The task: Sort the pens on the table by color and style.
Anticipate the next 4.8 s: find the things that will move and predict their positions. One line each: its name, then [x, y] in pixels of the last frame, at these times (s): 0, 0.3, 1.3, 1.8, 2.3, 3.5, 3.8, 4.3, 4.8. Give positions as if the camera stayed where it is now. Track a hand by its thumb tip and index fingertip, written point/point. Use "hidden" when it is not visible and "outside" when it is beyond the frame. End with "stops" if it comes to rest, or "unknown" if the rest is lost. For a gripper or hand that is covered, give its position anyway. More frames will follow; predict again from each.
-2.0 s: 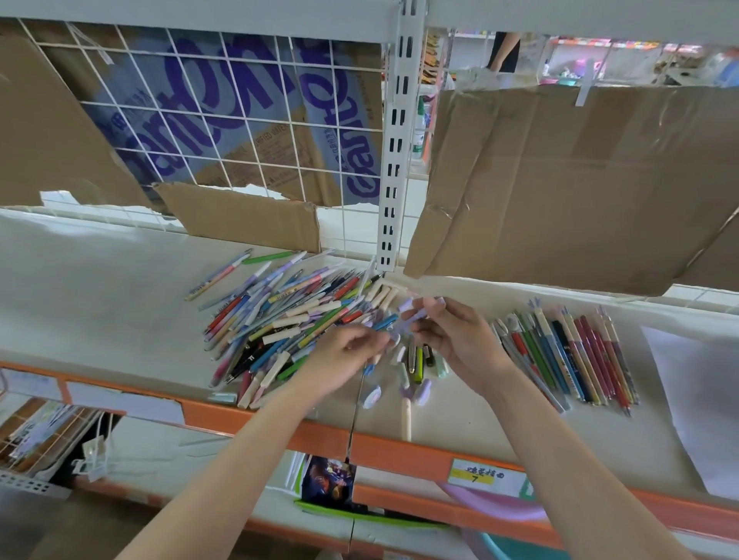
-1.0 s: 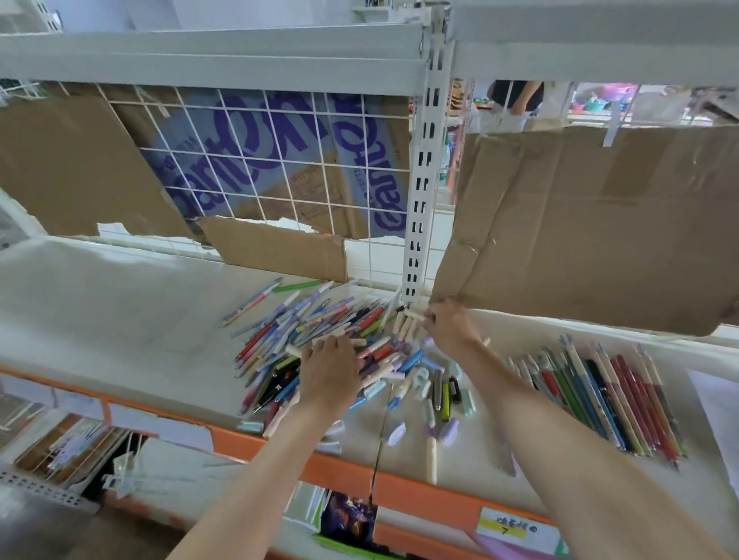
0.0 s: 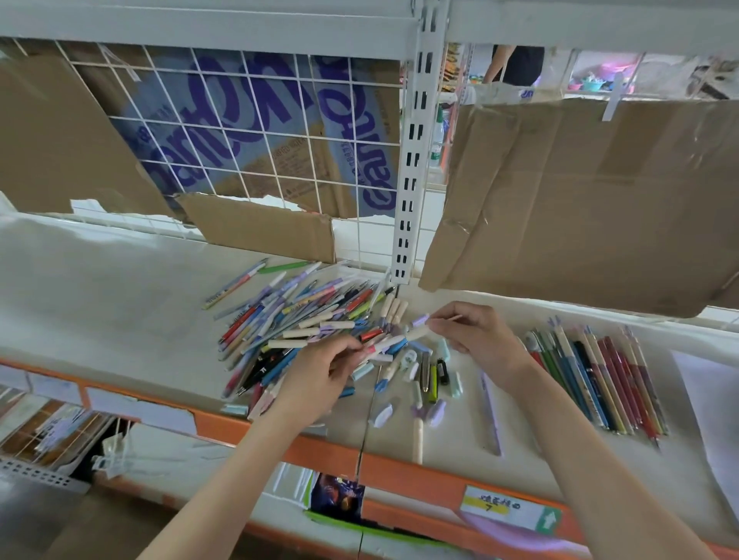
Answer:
pink pen with cream end: [382, 345] [390, 348] [483, 405] [533, 443] [496, 376] stops
purple pen with cream end: hidden hidden hidden [353, 352] [348, 344] [359, 342] [364, 346] [353, 343] [344, 339]
left hand: [369, 351]/[365, 356] [375, 355]/[379, 363] [381, 349]/[384, 349] [342, 366]/[336, 357] [325, 352]/[323, 350] [334, 348]/[336, 348] [342, 355]/[344, 357] [329, 345]/[329, 352] [323, 348]/[323, 356]
right hand: [428, 322]/[428, 325] [417, 331]/[416, 337] [457, 333]/[477, 324] [496, 367]/[489, 348] [422, 336]/[416, 334] [402, 320]/[392, 319] [388, 334]/[380, 329] [393, 317]/[390, 323] [397, 322]/[383, 312]

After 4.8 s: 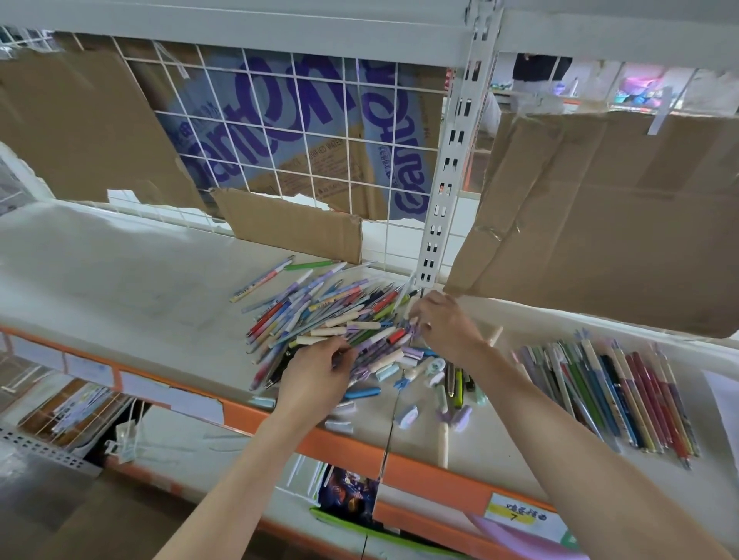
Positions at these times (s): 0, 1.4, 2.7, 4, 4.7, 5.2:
purple pen with cream end: [372, 339] [411, 334] hidden [534, 375] stops
translucent lavender pen: hidden hidden hidden [387, 350] [396, 340] [408, 342]
left hand: [351, 347]/[350, 355] [385, 352]/[390, 367] [365, 361]/[360, 357] [368, 352]/[359, 359] [374, 343]/[371, 346] [380, 342]/[382, 354]
right hand: [422, 326]/[408, 315] [413, 325]/[411, 328] [519, 366]/[514, 348] [421, 332]/[426, 336] [439, 325]/[432, 320] [433, 335]/[424, 334]

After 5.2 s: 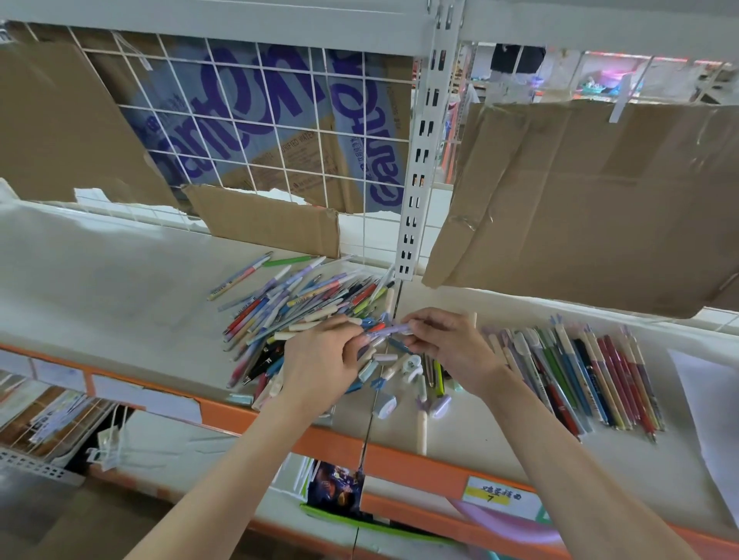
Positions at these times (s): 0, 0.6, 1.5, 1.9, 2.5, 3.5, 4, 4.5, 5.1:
translucent lavender pen: [383, 333] [411, 329] [471, 351] [499, 361] [499, 361] [499, 361] [499, 361] [499, 361] hidden
purple pen with cream end: hidden hidden hidden [356, 343] [354, 333] [356, 330] [376, 328] [407, 321] [527, 425]
left hand: [356, 334]/[358, 346] [395, 340]/[390, 356] [350, 357]/[346, 353] [336, 338]/[332, 343] [341, 344]/[339, 350] [337, 345]/[346, 343] [364, 345]/[368, 355] [398, 330]/[402, 333] [320, 330]/[325, 324]
right hand: [409, 325]/[400, 325] [426, 311]/[418, 304] [479, 343]/[470, 327] [405, 311]/[379, 294] [437, 311]/[435, 307] [410, 300]/[411, 297] [393, 321]/[395, 318] [416, 302]/[424, 317] [494, 345]/[488, 335]

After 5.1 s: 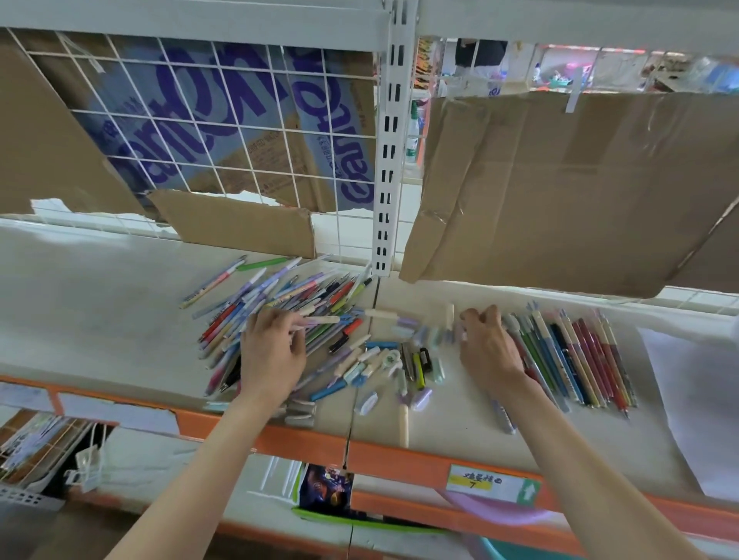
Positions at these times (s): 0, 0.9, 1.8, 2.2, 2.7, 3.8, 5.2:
purple pen with cream end: [501, 410] [467, 365] [467, 365] [467, 365] [467, 365] hidden hidden
purple pen with cream end: hidden hidden hidden [340, 331] [372, 325] [501, 416] [498, 379]
left hand: [298, 331]/[302, 325] [330, 333]/[323, 332] [341, 346]/[334, 342] [347, 339]/[342, 336] [361, 336]/[365, 344] [359, 359]/[361, 355] [327, 342]/[317, 339]
right hand: [471, 335]/[466, 326] [342, 333]/[334, 332] [390, 311]/[388, 311] [410, 297]/[406, 296] [382, 316]/[378, 322] [465, 352]/[462, 326] [375, 332]/[368, 334]

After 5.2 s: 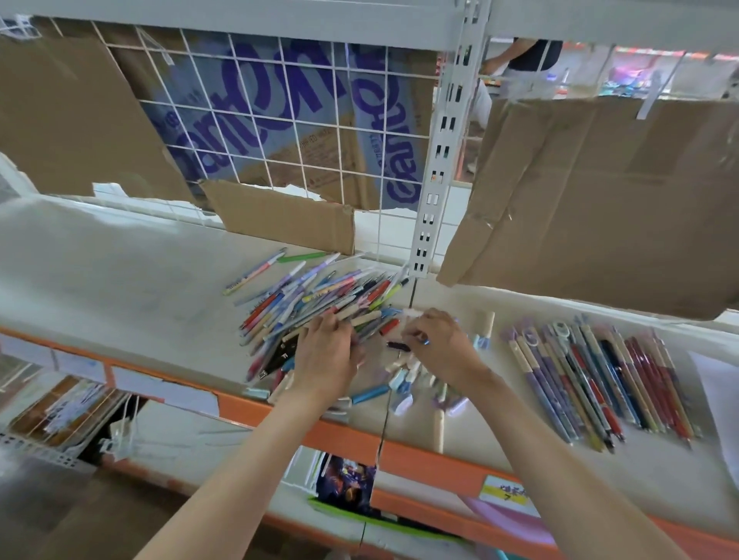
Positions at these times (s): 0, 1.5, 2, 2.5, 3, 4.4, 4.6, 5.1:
pale blue pen: hidden [429, 331] [425, 329] [424, 327] [427, 321] [531, 380] [531, 380] hidden
left hand: [363, 339]/[353, 336] [388, 340]/[395, 344] [405, 331]/[415, 335] [389, 336]/[397, 344] [390, 330]/[397, 344] [333, 346]/[338, 340] [330, 349]/[336, 339] [359, 345]/[343, 341]
right hand: [411, 333]/[404, 335] [470, 313]/[470, 308] [450, 303]/[454, 297] [473, 300]/[475, 293] [452, 305]/[455, 302] [448, 344]/[442, 338] [423, 359]/[413, 347] [466, 342]/[448, 341]

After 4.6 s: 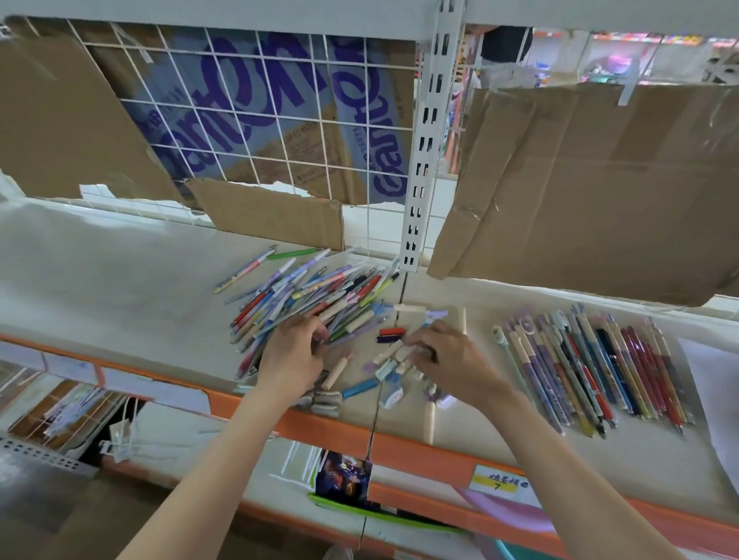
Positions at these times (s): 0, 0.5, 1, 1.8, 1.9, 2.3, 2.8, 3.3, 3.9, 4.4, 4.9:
lavender pen: hidden [360, 336] [373, 323] [411, 348] [415, 346] [422, 347] [451, 327] [499, 341] [530, 369] hidden hidden
green pen: hidden hidden hidden hidden hidden hidden hidden hidden hidden [392, 334] [371, 371]
lime green pen cap: [457, 366] [457, 366] [457, 366] [457, 366] [457, 366] [457, 366] [457, 366] [457, 366] [457, 326] [452, 314] [451, 323]
left hand: [320, 344]/[326, 335] [350, 340]/[334, 336] [354, 336]/[361, 331] [390, 357]/[395, 357] [391, 357]/[396, 357] [396, 359]/[403, 367] [422, 339]/[427, 350] [352, 318]/[352, 315] [349, 327]/[344, 314] [371, 341]/[377, 339] [378, 307]/[378, 305]
right hand: [413, 352]/[403, 340] [456, 334]/[439, 334] [477, 360]/[467, 360] [467, 327]/[463, 314] [464, 326]/[462, 324] [444, 333]/[446, 331] [460, 304]/[474, 278] [494, 340]/[488, 328] [445, 341]/[453, 344] [448, 314]/[458, 308] [446, 322]/[454, 315]

